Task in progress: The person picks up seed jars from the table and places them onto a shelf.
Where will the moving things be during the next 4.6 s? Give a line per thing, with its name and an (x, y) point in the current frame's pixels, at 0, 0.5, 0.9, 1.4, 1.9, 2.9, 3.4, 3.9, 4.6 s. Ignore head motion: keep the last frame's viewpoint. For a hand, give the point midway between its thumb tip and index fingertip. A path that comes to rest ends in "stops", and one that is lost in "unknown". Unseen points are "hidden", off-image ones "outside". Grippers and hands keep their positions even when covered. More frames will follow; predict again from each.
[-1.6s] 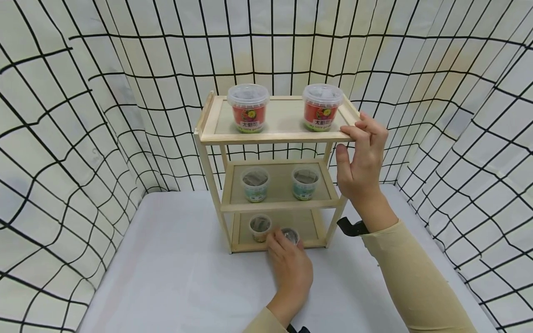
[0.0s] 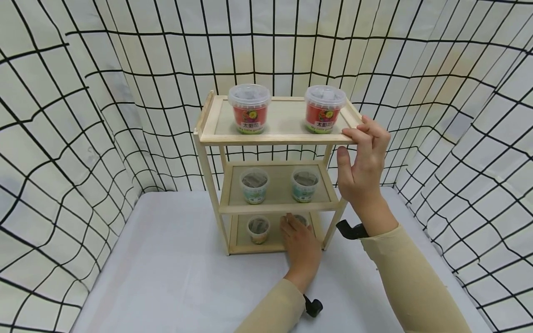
left hand: (289, 218) (290, 224) (281, 229) (266, 226) (253, 225) (248, 226) stops

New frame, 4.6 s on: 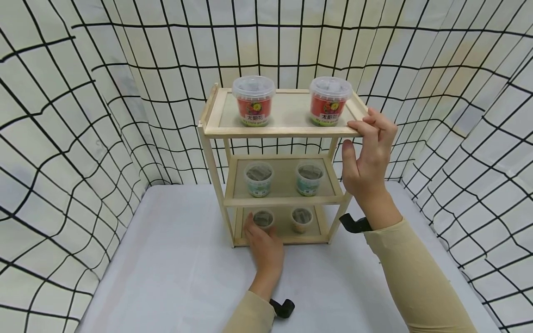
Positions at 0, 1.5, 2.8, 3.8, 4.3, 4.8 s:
left hand: (251, 219) (266, 220) (291, 217) stops

